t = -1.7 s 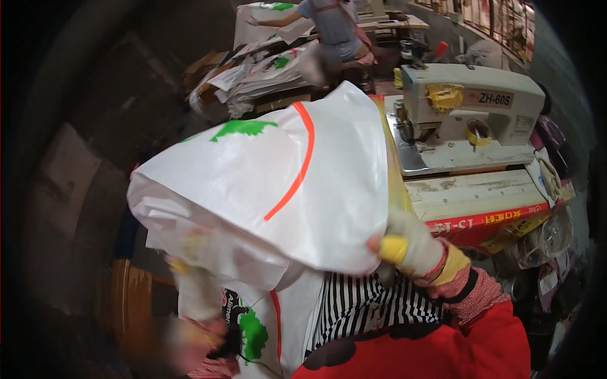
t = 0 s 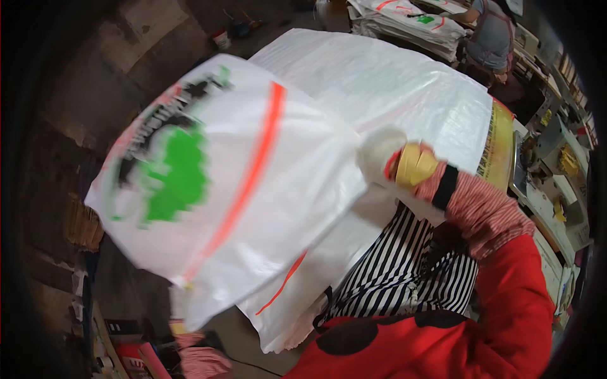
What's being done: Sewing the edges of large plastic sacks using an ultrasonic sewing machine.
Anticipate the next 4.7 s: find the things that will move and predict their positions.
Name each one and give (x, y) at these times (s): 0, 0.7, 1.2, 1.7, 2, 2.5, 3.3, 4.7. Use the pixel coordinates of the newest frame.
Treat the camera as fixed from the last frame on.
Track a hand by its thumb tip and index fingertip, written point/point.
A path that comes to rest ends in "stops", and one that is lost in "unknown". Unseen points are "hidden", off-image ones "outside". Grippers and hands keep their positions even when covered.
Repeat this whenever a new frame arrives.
white woven sack with green and orange logo: (218, 175) (278, 214) (291, 210) (299, 236) stops
white woven sack with green and orange logo: (389, 99) (389, 99) (389, 99) (388, 93) (381, 87) (364, 90) (431, 146) (444, 151)
left hand: (197, 287)/(192, 285) (263, 336)/(256, 330) (257, 325)/(248, 321) (460, 130)/(458, 127) (468, 114)/(464, 110) (456, 87)/(453, 86) (499, 92)/(497, 89) (528, 193)/(516, 191)
right hand: (372, 166)/(372, 163) (374, 197)/(380, 199) (390, 208)/(395, 205) (431, 248)/(419, 240) (480, 167)/(472, 156) (449, 111)/(449, 105) (504, 239)/(495, 238) (512, 190)/(512, 184)

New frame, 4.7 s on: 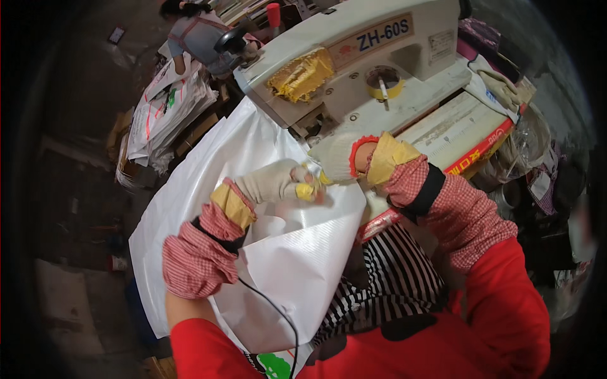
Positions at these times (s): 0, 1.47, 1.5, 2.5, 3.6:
white woven sack with green and orange logo: (251, 242) (225, 189) (226, 188) (269, 192) (223, 215)
left hand: (313, 198)/(313, 198) (340, 261)/(331, 255) (334, 252)/(323, 247) (199, 281)/(181, 260) (117, 340)/(111, 333)
right hand: (324, 175)/(322, 162) (301, 184)/(307, 185) (300, 182)/(305, 184) (396, 171)/(374, 145) (400, 207)/(394, 173)

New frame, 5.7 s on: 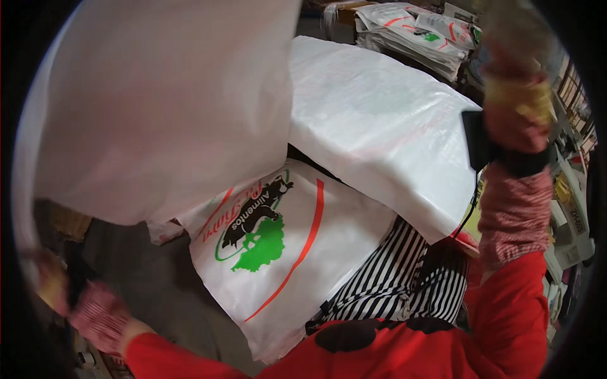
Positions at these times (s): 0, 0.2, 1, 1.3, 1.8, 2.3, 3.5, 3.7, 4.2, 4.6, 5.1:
white woven sack with green and orange logo: (166, 104) (238, 179) (266, 229) (291, 258) (169, 116) (202, 182) (299, 279) (297, 253) (306, 159) (275, 225) (274, 224)
left hand: (61, 172)/(69, 157) (192, 277)/(195, 269) (230, 335)/(229, 323) (188, 243)/(188, 234) (110, 138)/(112, 136) (195, 309)/(193, 298) (218, 319)/(218, 312) (203, 267)/(202, 254) (187, 116)/(181, 105) (227, 347)/(224, 340) (242, 345)/(240, 340)
right hand: (479, 38)/(479, 22) (379, 165)/(379, 159) (371, 208)/(370, 203) (390, 229)/(387, 224) (328, 8)/outside (330, 157)/(333, 153) (369, 211)/(363, 204) (370, 210)/(364, 203) (373, 207)/(370, 203) (358, 204)/(357, 205) (370, 211)/(368, 209)

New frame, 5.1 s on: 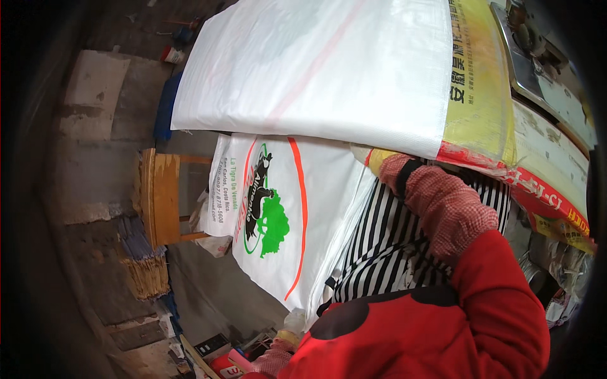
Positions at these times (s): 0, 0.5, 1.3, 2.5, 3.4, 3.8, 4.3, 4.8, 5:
white woven sack with green and orange logo: (270, 210) (283, 206) (300, 232) stops
white woven sack with green and orange logo: (318, 66) (318, 66) (314, 29) (402, 102) (395, 81) (401, 75) (400, 68) (384, 8) (384, 26)
left hand: (308, 318)/(306, 314) (281, 233)/(279, 229) outside (475, 5)/(476, 5) (495, 13)/(492, 8) (550, 131)/(532, 117) (411, 337)/(415, 316) (472, 216)/(476, 205) (492, 223)/(485, 199)
right hand: (354, 151)/(353, 148) (374, 200)/(370, 190) (440, 1)/outside (531, 222)/(519, 214) (508, 113)/(508, 113) (530, 110)/(527, 100) (511, 92)/(510, 83) (480, 85)/(482, 83) (479, 84)/(483, 82)

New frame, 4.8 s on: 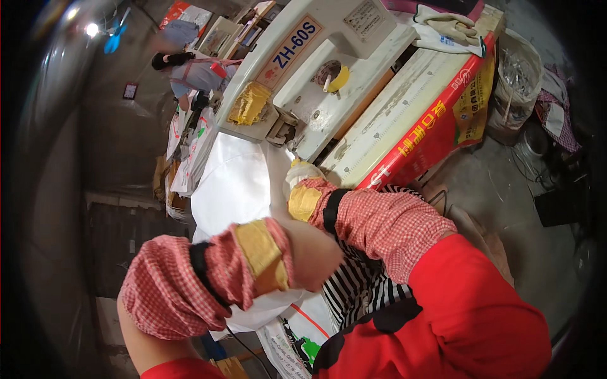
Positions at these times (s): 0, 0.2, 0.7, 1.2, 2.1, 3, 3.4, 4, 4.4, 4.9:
white woven sack with green and orange logo: (242, 208) (250, 216) (254, 215) (258, 209) (257, 225) (244, 228) (242, 280) (223, 338) (242, 311) (198, 374)
left hand: (303, 275)/(305, 268) (274, 281)/(275, 275) (294, 271)/(290, 264) (296, 242)/(296, 222) (301, 197)/(302, 194) (243, 288)/(239, 280) (252, 308)/(261, 292) outside outside outside
right hand: (294, 198)/(297, 193) (296, 196)/(300, 188) (294, 190)/(299, 177) (318, 212)/(327, 214) (308, 191)/(312, 192) (262, 152)/(263, 148) (271, 320)/(273, 312) (183, 253)/(184, 242) (168, 206)/(166, 202) (177, 291)/(174, 287)

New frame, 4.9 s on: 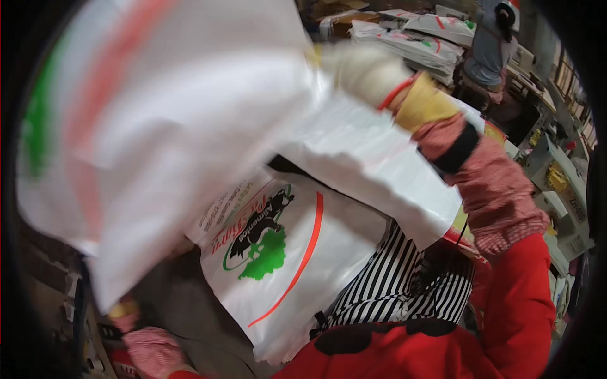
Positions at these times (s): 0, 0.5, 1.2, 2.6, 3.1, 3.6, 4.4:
white woven sack with green and orange logo: (152, 133) (228, 221) (266, 251) (281, 176) stops
white woven sack with green and orange logo: (375, 156) (375, 156) (375, 156) (417, 113) (401, 106) (374, 105) (484, 186)
left hand: (115, 191)/(123, 181) (212, 322)/(217, 320) (252, 352)/(251, 349) (455, 153)/(455, 151) (449, 127)/(450, 128) (434, 88)/(432, 84) (488, 139)/(490, 138)
right hand: (331, 64)/(327, 55) (346, 217)/(336, 211) (363, 212)/(364, 212) (446, 220)/(443, 209) (467, 146)/(466, 140) (444, 150)/(446, 147) (486, 279)/(480, 275)

